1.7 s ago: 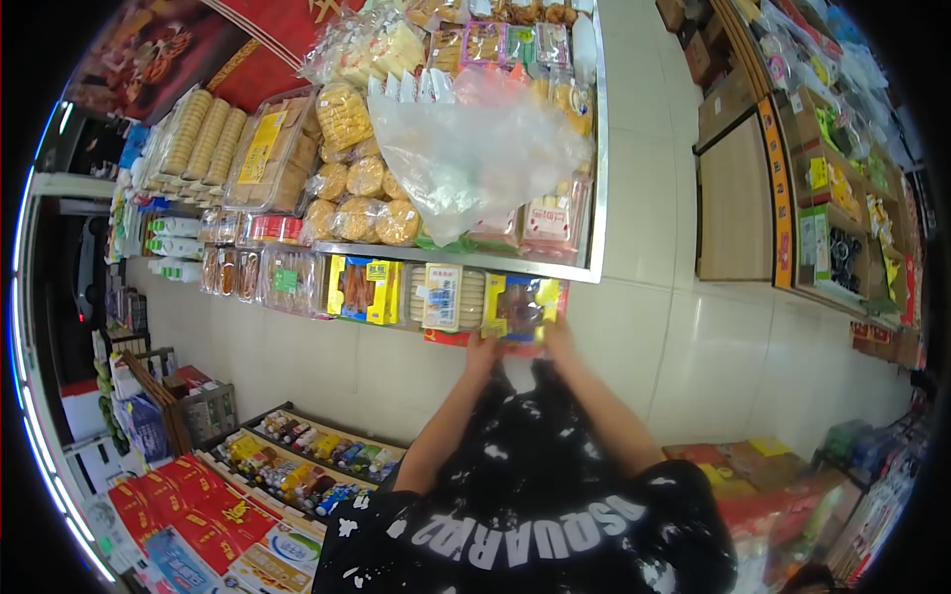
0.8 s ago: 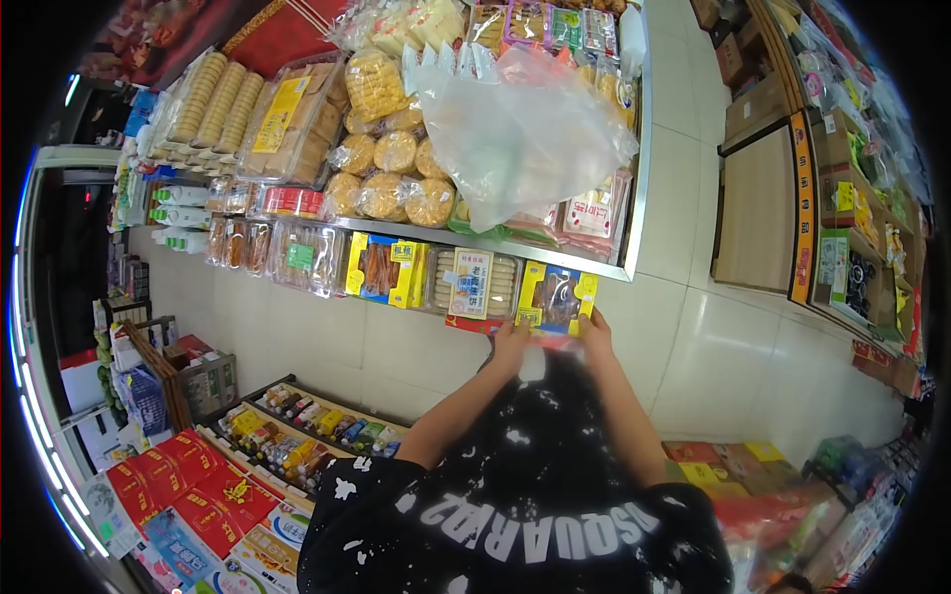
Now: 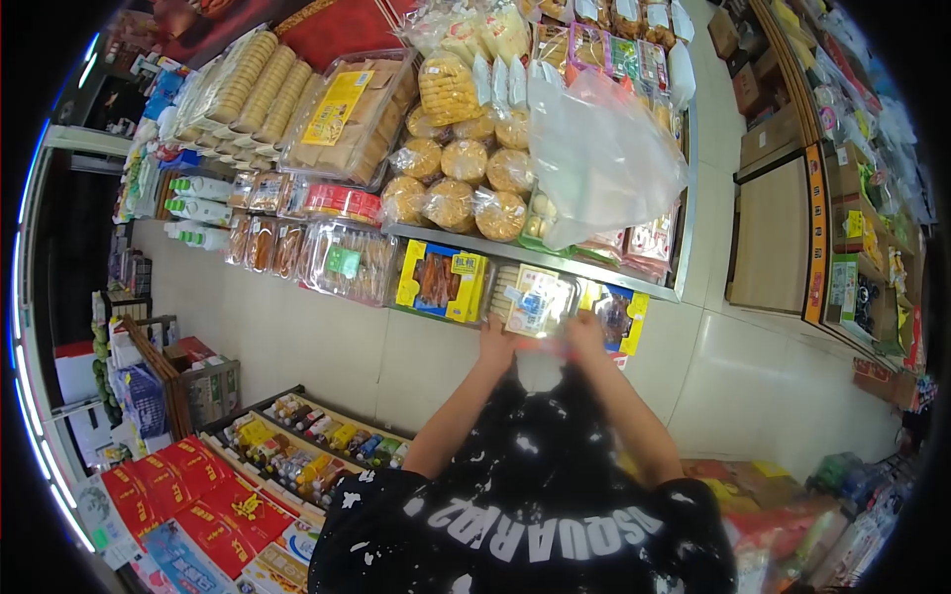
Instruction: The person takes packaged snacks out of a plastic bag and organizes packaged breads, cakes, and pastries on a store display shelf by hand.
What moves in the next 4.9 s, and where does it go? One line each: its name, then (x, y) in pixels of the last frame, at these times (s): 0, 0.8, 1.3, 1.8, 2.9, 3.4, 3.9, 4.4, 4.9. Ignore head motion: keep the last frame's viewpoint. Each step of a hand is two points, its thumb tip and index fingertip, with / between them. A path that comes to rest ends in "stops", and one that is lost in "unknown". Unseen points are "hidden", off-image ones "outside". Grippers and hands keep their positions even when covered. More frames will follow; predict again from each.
clear biscuit tub with white and blue label: (530, 301) (552, 303) (574, 306) (564, 300) (508, 312) (492, 292) (395, 270) (351, 259) (351, 259)
yellow and blue snack box: (441, 281) (441, 280) (445, 279) (445, 317) (440, 352) (440, 350) (440, 345) (441, 332) (445, 304)
left hand: (506, 319)/(504, 307) (428, 303)/(421, 294) (413, 292)/(414, 289) (418, 338)/(417, 331) (406, 365)/(411, 338) (406, 365)/(412, 339) (407, 353)/(411, 335) (407, 339)/(413, 326) (414, 323)/(419, 312)
right hand: (568, 321)/(576, 315) (590, 328)/(591, 320) (617, 332)/(612, 324) (608, 326)/(605, 317) (543, 325)/(545, 324) (527, 305)/(529, 306) (428, 275)/(435, 276) (409, 272)/(418, 266) (457, 314)/(481, 296)

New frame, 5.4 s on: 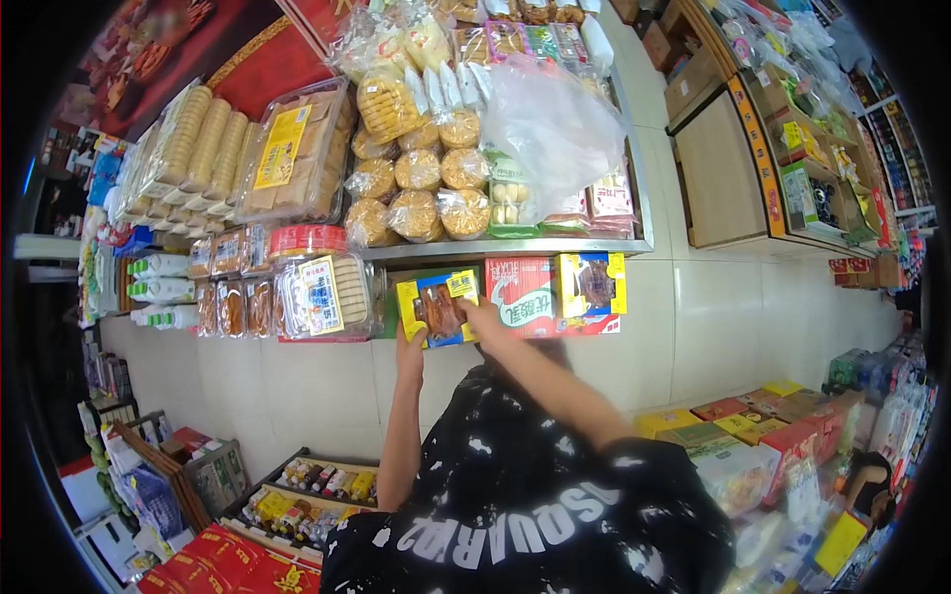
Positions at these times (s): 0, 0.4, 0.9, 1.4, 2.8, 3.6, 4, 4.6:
yellow and blue snack box: (440, 309) (533, 307) (609, 285) (602, 289) (577, 288) (532, 291) stops
left hand: (426, 329)/(413, 314) (517, 348)/(489, 307) (593, 305)/(574, 282) (574, 290)/(573, 286) (552, 296)/(532, 279) (510, 324)/(506, 317) (506, 298)/(527, 294) (512, 294)/(502, 295)
right hand: (461, 303)/(469, 296) (554, 298)/(547, 296) (635, 283)/(631, 275) (626, 286)/(619, 278) (603, 294)/(601, 284) (626, 316)/(621, 324) (606, 295)/(590, 301) (625, 292)/(628, 278)

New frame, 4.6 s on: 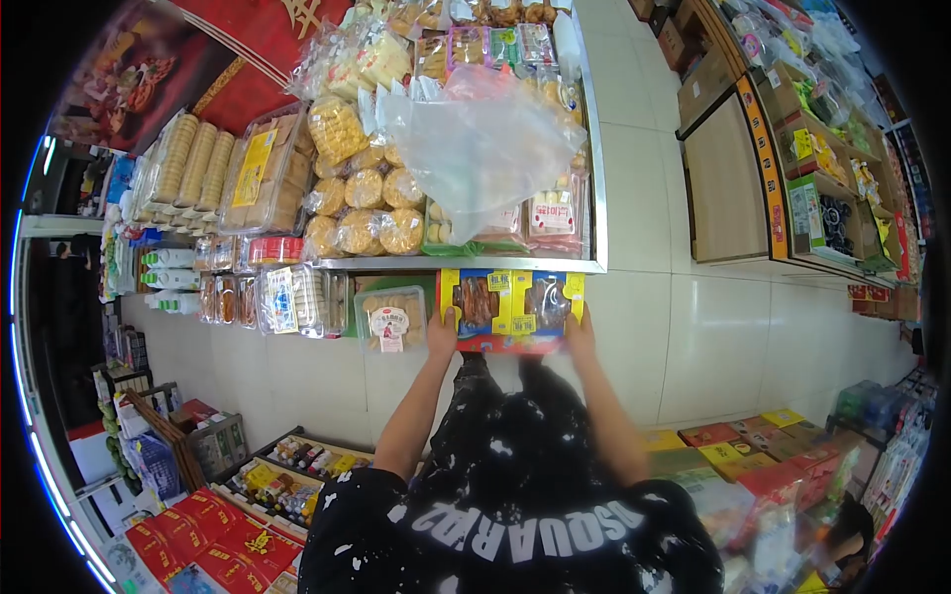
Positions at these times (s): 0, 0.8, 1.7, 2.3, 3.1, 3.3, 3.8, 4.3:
clear biscuit tub with white and blue label: (296, 300) (296, 300) (299, 299) (389, 304) (411, 304) stops
clear pastry tub with green label: hidden hidden hidden (275, 304) (291, 301) (294, 299) (300, 301) (306, 301)
left hand: (450, 309)/(445, 308) (359, 354)/(358, 351) (262, 355)/(270, 352) (327, 321)/(331, 304) (261, 305)/(253, 296) (269, 305)/(269, 296) (275, 305)/(278, 297) (286, 307)/(292, 299)
right hand: (570, 315)/(579, 299) (526, 319)/(533, 312) (307, 302)/(319, 293) (400, 323)/(407, 314) (318, 322)/(331, 313) (324, 311)/(336, 306) (331, 320)/(347, 316) (320, 323)/(333, 319)

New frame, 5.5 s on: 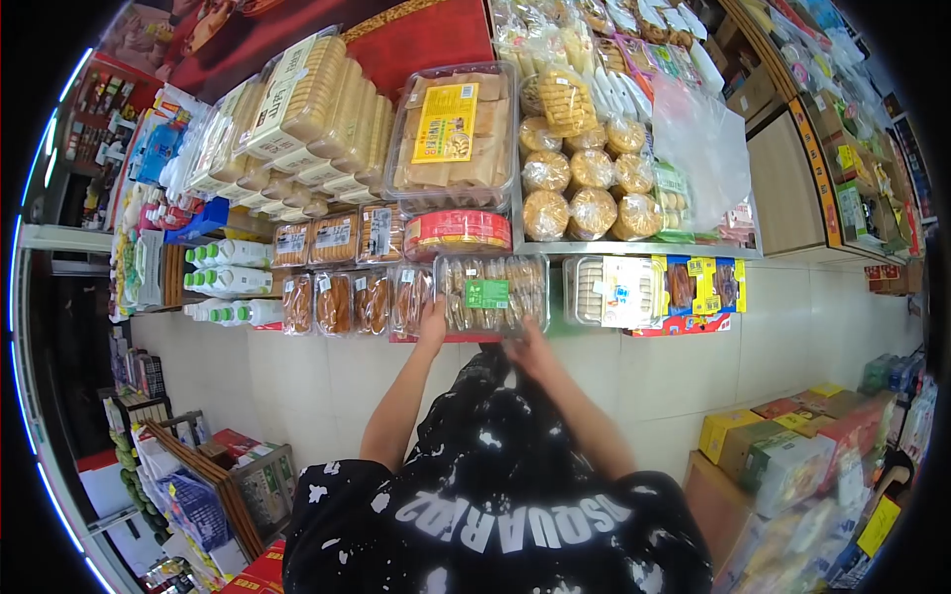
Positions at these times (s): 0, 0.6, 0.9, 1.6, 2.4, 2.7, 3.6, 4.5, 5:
clear pastry tub with green label: (492, 294) (494, 294) (491, 294) (514, 294) (511, 294) (509, 293) (504, 295) stops
left hand: (442, 298)/(443, 297) (443, 304)/(438, 307) (440, 306)/(440, 315) (459, 307)/(459, 314) (462, 308)/(465, 311) (458, 306)/(459, 311) (452, 309)/(457, 312) stops
right hand: (528, 318)/(526, 320) (543, 317)/(539, 318) (545, 312)/(540, 314) (563, 325)/(555, 325) (572, 325)/(569, 324) (568, 324)/(564, 325) (568, 324)/(571, 315) stops

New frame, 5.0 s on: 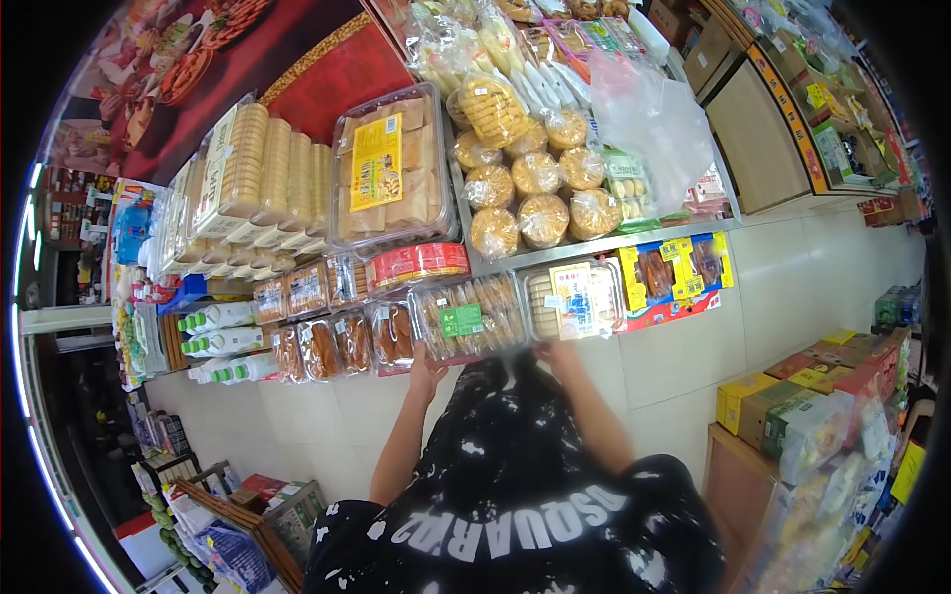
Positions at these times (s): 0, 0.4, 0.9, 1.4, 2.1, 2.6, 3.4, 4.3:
small clear box of brown pastries: (392, 334) (392, 334) (392, 334) (392, 334) (392, 334) (392, 334) (392, 334) (374, 341)
small clear box of brown pastries: (354, 342) (354, 342) (354, 342) (354, 342) (352, 337) (358, 343) (361, 344) (349, 370)
left hand: (419, 341)/(429, 343) (417, 342)/(428, 339) (416, 363)/(421, 357) (391, 374)/(395, 361) (305, 378)/(306, 375) (324, 380)/(322, 371) (324, 331)/(321, 318) (343, 325)/(346, 309)
right hand: (546, 329)/(543, 328) (561, 331)/(564, 314) (568, 341)/(561, 338) (471, 371)/(470, 366) (328, 366)/(335, 353) (356, 362)/(360, 356) (354, 378)/(357, 375) (353, 385)/(351, 383)

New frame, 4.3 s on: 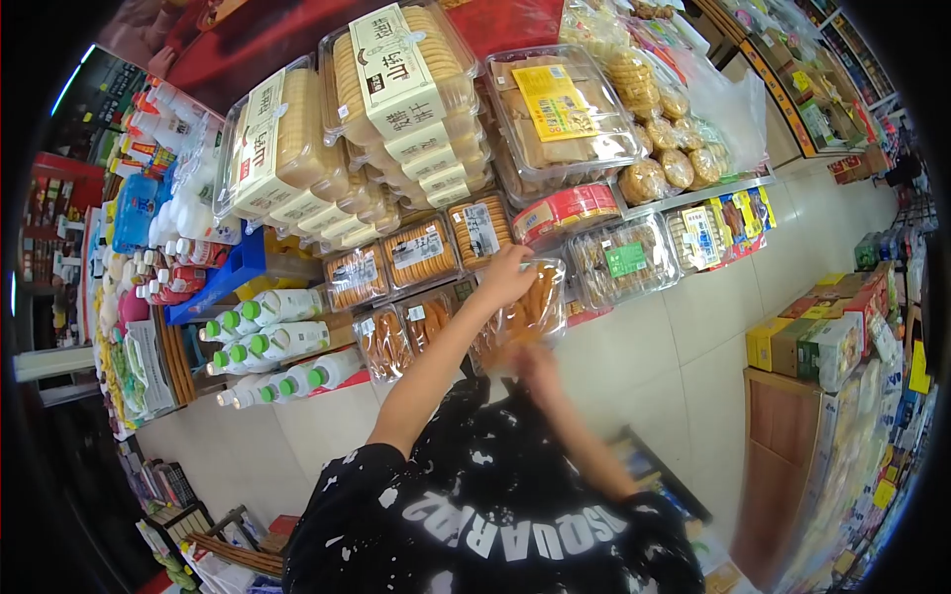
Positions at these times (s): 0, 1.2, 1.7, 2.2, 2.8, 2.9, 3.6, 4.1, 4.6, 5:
small clear box of brown pastries: (502, 336) (489, 323) (482, 321) (485, 319) (485, 309) stops
small clear box of brown pastries: (426, 324) (426, 324) (426, 324) (426, 324) (426, 324) (426, 324) (426, 324) (435, 319) (439, 321) (445, 318)
left hand: (528, 268)/(526, 251) (474, 364)/(470, 356) (473, 346)/(477, 339) (476, 354)/(470, 344) (482, 362)/(477, 357) (493, 350)/(486, 341) (461, 331)/(458, 320) (415, 341)/(401, 331) (370, 355)/(369, 354) (360, 358)/(361, 355)
right hand: (528, 346)/(519, 347) (511, 353)/(507, 355) (492, 352)/(484, 356) (497, 346)/(492, 347) (528, 352)/(525, 353) (551, 339)/(548, 339) (512, 327)/(515, 319) (473, 333)/(471, 325) (549, 314)/(562, 305) (483, 322)/(488, 307)

